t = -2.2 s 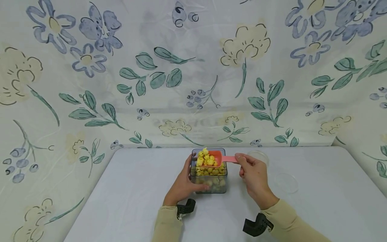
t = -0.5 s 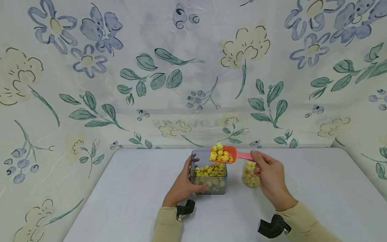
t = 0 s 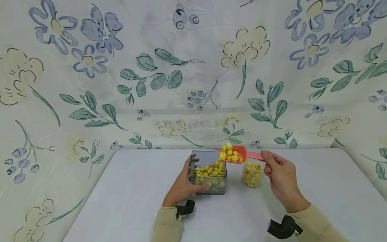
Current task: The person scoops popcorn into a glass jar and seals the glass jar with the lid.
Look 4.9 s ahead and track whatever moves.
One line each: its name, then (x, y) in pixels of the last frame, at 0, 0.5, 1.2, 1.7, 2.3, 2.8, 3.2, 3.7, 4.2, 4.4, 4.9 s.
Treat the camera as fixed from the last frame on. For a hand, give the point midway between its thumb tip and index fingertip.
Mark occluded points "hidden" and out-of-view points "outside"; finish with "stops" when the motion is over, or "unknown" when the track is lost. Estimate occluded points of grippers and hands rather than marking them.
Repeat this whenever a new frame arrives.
pink plastic scoop: (240, 155) (251, 155) (265, 158) (272, 159) (276, 159) (279, 160) (281, 159) (282, 157) (280, 154) (274, 153) (259, 153)
right hand: (251, 149) (262, 151) (277, 153) (283, 154) (287, 154) (291, 154) (293, 153) (295, 149) (293, 147) (287, 147) (270, 147)

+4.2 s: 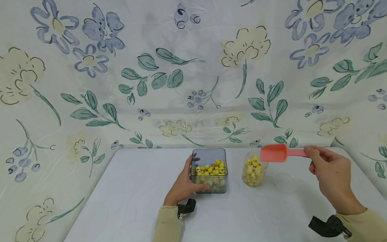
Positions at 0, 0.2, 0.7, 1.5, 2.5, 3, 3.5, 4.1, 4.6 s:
pink plastic scoop: (280, 153) (274, 152) (260, 152) (238, 150) (222, 158) (218, 159) (215, 165) stops
right hand: (293, 146) (287, 146) (271, 146) (249, 141) (222, 146) (212, 147) (203, 155) (209, 155) (213, 154)

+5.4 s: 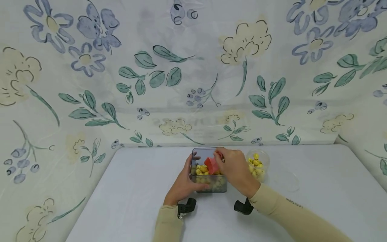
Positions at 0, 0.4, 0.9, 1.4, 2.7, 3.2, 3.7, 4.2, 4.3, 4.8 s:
pink plastic scoop: (213, 163) (210, 162) (207, 165) (208, 166) (216, 161) (221, 160) (230, 157) (240, 156) (242, 156) (255, 156)
right hand: (204, 154) (203, 152) (205, 156) (212, 154) (225, 151) (230, 150) (241, 148) (252, 148) (254, 148) (268, 148)

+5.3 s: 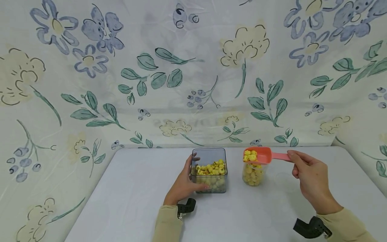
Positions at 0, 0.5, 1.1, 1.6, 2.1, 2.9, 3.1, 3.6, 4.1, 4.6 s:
pink plastic scoop: (265, 156) (272, 157) (276, 157) (277, 156) (279, 152) (259, 149) (254, 149) (237, 150) (228, 154) (222, 156)
right hand: (276, 149) (284, 151) (288, 150) (290, 147) (293, 144) (273, 140) (266, 140) (246, 139) (234, 141) (222, 144)

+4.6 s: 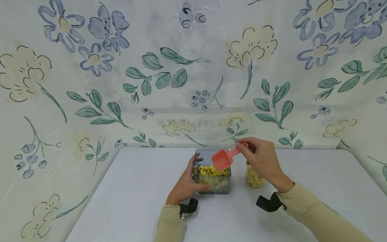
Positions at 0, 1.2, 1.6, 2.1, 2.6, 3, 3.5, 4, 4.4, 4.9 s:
pink plastic scoop: (226, 157) (217, 166) (216, 169) (214, 169) (212, 170) (210, 170) (212, 166) (211, 169) (213, 168) (217, 166)
right hand: (226, 145) (209, 156) (211, 157) (209, 159) (209, 158) (209, 158) (215, 152) (216, 156) (222, 157) (227, 157)

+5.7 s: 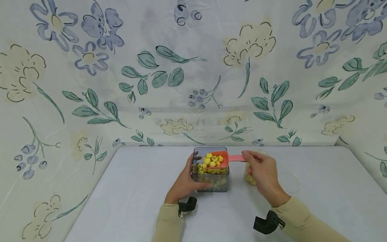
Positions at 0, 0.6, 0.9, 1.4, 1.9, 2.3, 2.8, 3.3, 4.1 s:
pink plastic scoop: (223, 159) (227, 158) (232, 156) (240, 158) (253, 157) (263, 158) (274, 158) (283, 160) (286, 161)
right hand: (233, 151) (238, 149) (243, 149) (252, 150) (266, 150) (276, 151) (285, 152) (293, 153) (301, 153)

